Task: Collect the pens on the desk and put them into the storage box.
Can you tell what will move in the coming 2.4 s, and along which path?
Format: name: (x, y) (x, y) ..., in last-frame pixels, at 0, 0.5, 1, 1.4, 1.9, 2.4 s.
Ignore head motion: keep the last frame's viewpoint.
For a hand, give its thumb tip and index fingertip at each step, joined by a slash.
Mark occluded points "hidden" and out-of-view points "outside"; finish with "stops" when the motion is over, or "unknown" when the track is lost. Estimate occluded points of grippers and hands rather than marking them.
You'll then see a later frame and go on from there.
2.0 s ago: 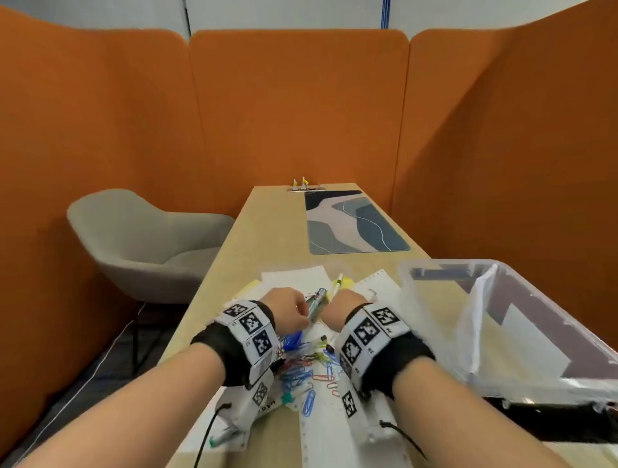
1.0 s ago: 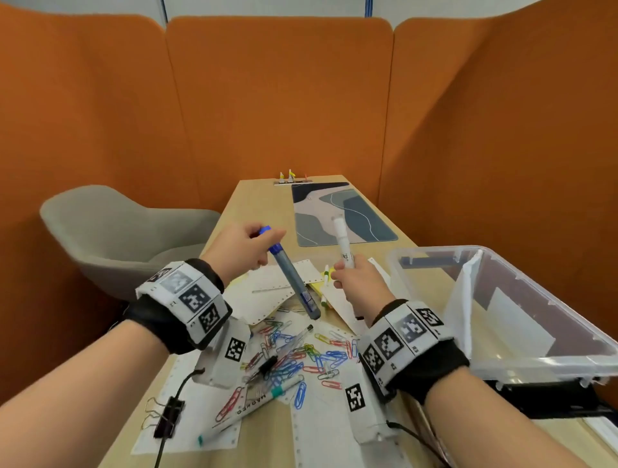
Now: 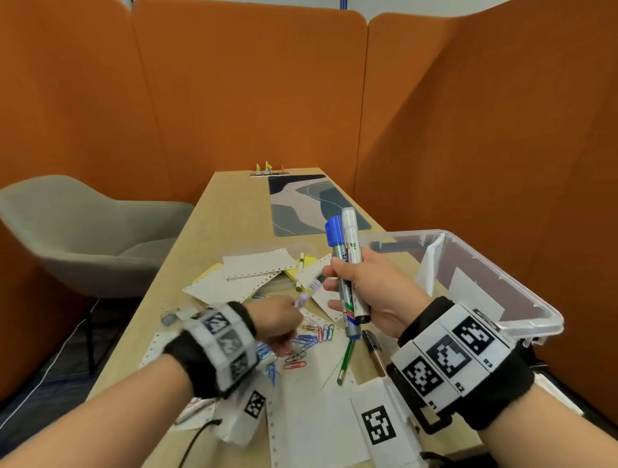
blue-capped marker: (343, 277) (317, 277) (286, 291) (280, 306) (290, 316) (315, 280)
white marker: (355, 263) (327, 267) (288, 284) (283, 298) (296, 293) (301, 295)
black-capped striped marker: (305, 296) (303, 268) (271, 275) (266, 287) (279, 276) (290, 265)
brown marker: (375, 353) hidden hidden hidden (318, 302) (310, 291)
left hand: (293, 320)/(298, 328) (331, 298)/(336, 273) (296, 313)/(292, 298) (289, 326)/(284, 311) (306, 320)/(310, 307) (307, 335)/(311, 317)
right hand: (330, 258)/(327, 253) (315, 264)/(304, 267) (330, 330)/(347, 325) (346, 348)/(356, 329) (314, 258)/(308, 265) (284, 264)/(291, 260)

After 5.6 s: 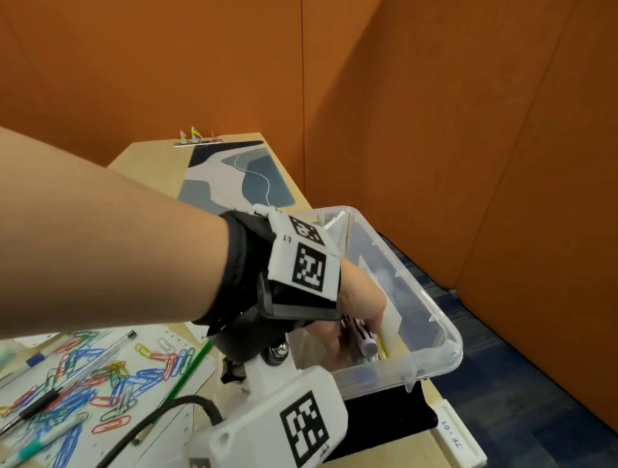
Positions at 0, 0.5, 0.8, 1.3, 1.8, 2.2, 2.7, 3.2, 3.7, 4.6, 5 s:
green pencil: (179, 386) (179, 386) (179, 386) (179, 386) (165, 304) (159, 276) (174, 256) (149, 307) (138, 290) (58, 298) (75, 325)
white and teal pen: (41, 442) (41, 442) (41, 442) (41, 442) (5, 368) (40, 362) outside outside outside outside outside
clear pen with black grip: (68, 384) (68, 384) (68, 384) (68, 384) (68, 384) (82, 360) (9, 318) (46, 294) (56, 293) (10, 321) (38, 300)
white and green pen: hidden hidden hidden (154, 275) (154, 275) (154, 275) (150, 269) (77, 256) (86, 227) outside (1, 269)

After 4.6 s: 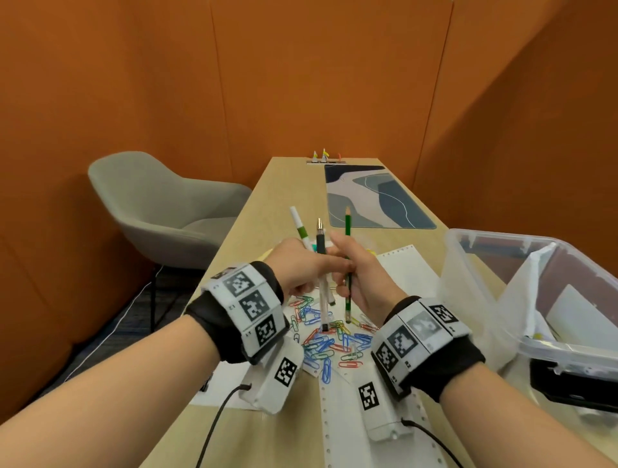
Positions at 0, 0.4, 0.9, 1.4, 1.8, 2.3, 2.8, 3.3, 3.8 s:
green pencil: (348, 265) (347, 286) (341, 295) (343, 286) (340, 274) (353, 291) (362, 289) (352, 296) (371, 277)
white and teal pen: (309, 259) (304, 286) (287, 223) (305, 235) (299, 236) (352, 263) (369, 274) (363, 267) (390, 244)
clear pen with black grip: (323, 273) (338, 264) (333, 257) (340, 266) (342, 264) (355, 269) (373, 273) (365, 275) (391, 244)
white and green pen: (309, 246) (320, 239) (316, 242) (333, 266) (333, 255) (345, 262) (359, 268) (355, 272) (377, 243)
white and blue pen: (270, 311) (270, 311) (270, 311) hidden hidden hidden hidden (347, 271) (379, 267)
left hand: (346, 262)/(328, 264) (348, 233)/(337, 263) (303, 189)/(306, 196) (333, 212)/(340, 206) (313, 200)/(329, 213) (285, 308)/(277, 323) (288, 309)/(287, 320) (353, 246)/(350, 256) (373, 292)/(362, 259)
right hand: (326, 232)/(320, 254) (323, 272)/(324, 275) (320, 258)/(314, 272) (318, 260)/(310, 261) (313, 240)/(313, 251) (333, 262)/(341, 268) (347, 264)/(343, 266) (343, 257)/(329, 271) (365, 226)/(369, 244)

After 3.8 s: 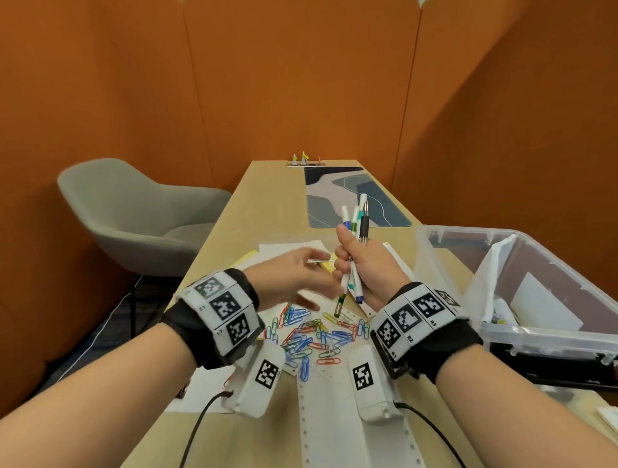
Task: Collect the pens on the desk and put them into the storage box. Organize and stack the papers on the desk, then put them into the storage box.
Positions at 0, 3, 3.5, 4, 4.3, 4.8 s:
perforated paper sheet: (394, 262) (394, 262) (394, 262) (394, 262) (394, 262) (383, 271)

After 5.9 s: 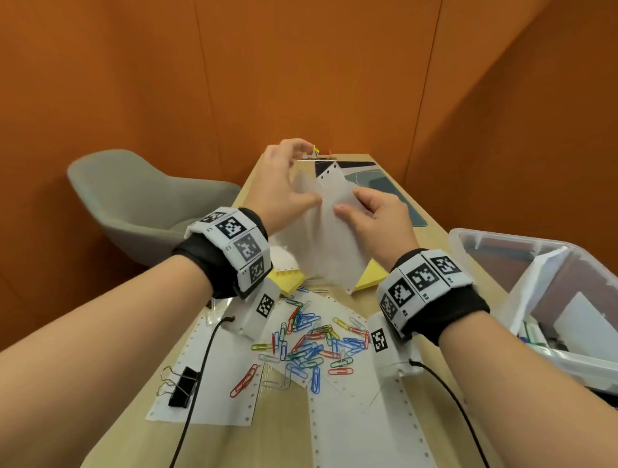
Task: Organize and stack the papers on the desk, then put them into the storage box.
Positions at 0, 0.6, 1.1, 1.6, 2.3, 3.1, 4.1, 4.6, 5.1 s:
perforated paper sheet: (336, 227) (256, 194) (263, 226) (274, 251) (255, 267) (280, 272) (242, 255) (253, 266) (233, 267)
perforated paper sheet: (304, 217) (262, 204) (267, 205) (303, 218) (277, 226) (308, 246) (256, 215) (272, 227) (247, 216)
perforated paper sheet: (282, 259) (298, 254) (316, 247) (331, 255) (303, 276) hidden hidden hidden hidden
perforated paper sheet: (352, 367) (352, 367) (352, 367) (352, 367) (357, 371) (371, 299) (303, 263) hidden hidden
perforated paper sheet: (365, 425) (365, 425) (365, 425) (365, 425) (365, 425) (365, 425) (365, 425) (356, 444) (361, 446)
left hand: (322, 191)/(313, 153) (242, 182)/(253, 164) (247, 209)/(233, 180) (286, 233)/(286, 221) (260, 235)/(256, 219) (288, 254)/(289, 227) (247, 223)/(237, 193) (260, 236)/(252, 201) (231, 226)/(227, 194)
right hand: (336, 204)/(334, 199) (313, 268)/(308, 271) (326, 257)/(320, 245) (339, 227)/(326, 220) (360, 370)/(389, 352) (411, 259)/(421, 241) (326, 433)/(317, 391) (371, 453)/(300, 412) (318, 392)/(306, 393)

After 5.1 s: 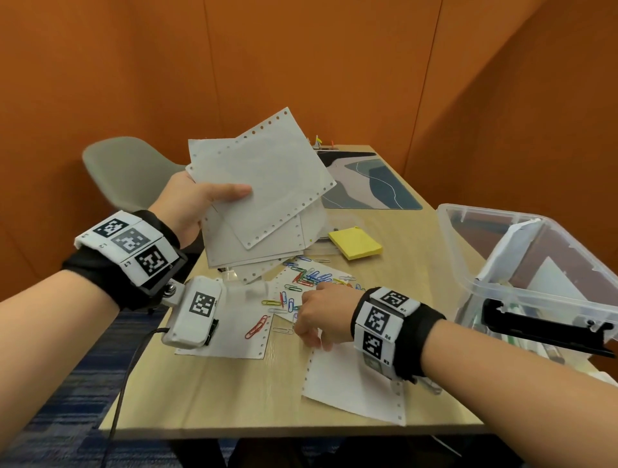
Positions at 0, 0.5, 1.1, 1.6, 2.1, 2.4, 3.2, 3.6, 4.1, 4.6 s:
perforated paper sheet: (251, 222) (257, 191) (276, 211) (239, 197) (251, 206) (248, 210) (271, 219) (222, 189) (194, 201) (197, 202)
perforated paper sheet: (264, 178) (263, 141) (290, 175) (240, 160) (251, 168) (249, 172) (287, 175) (221, 144) (188, 150) (191, 154)
perforated paper sheet: (355, 381) (328, 276) (321, 233) (268, 231) hidden hidden hidden hidden hidden hidden
perforated paper sheet: (301, 285) (301, 285) (301, 285) (302, 297) (305, 302) (313, 295) (334, 224) (254, 216) hidden hidden
left hand: (249, 189)/(244, 164) (246, 161)/(249, 149) (276, 179)/(269, 159) (233, 168)/(217, 173) (248, 172)/(222, 178) (242, 181)/(231, 181) (266, 193)/(265, 172) (205, 161)/(207, 152) (179, 154)/(172, 163) (181, 156)/(173, 166)
right hand: (320, 336)/(310, 337) (338, 232)/(329, 231) (342, 204)/(333, 207) (326, 293)/(339, 281) (332, 295)/(348, 283) (328, 278)/(349, 277) (342, 164)/(345, 171) (305, 201)/(307, 217) (249, 358)/(245, 335) (260, 350)/(243, 325)

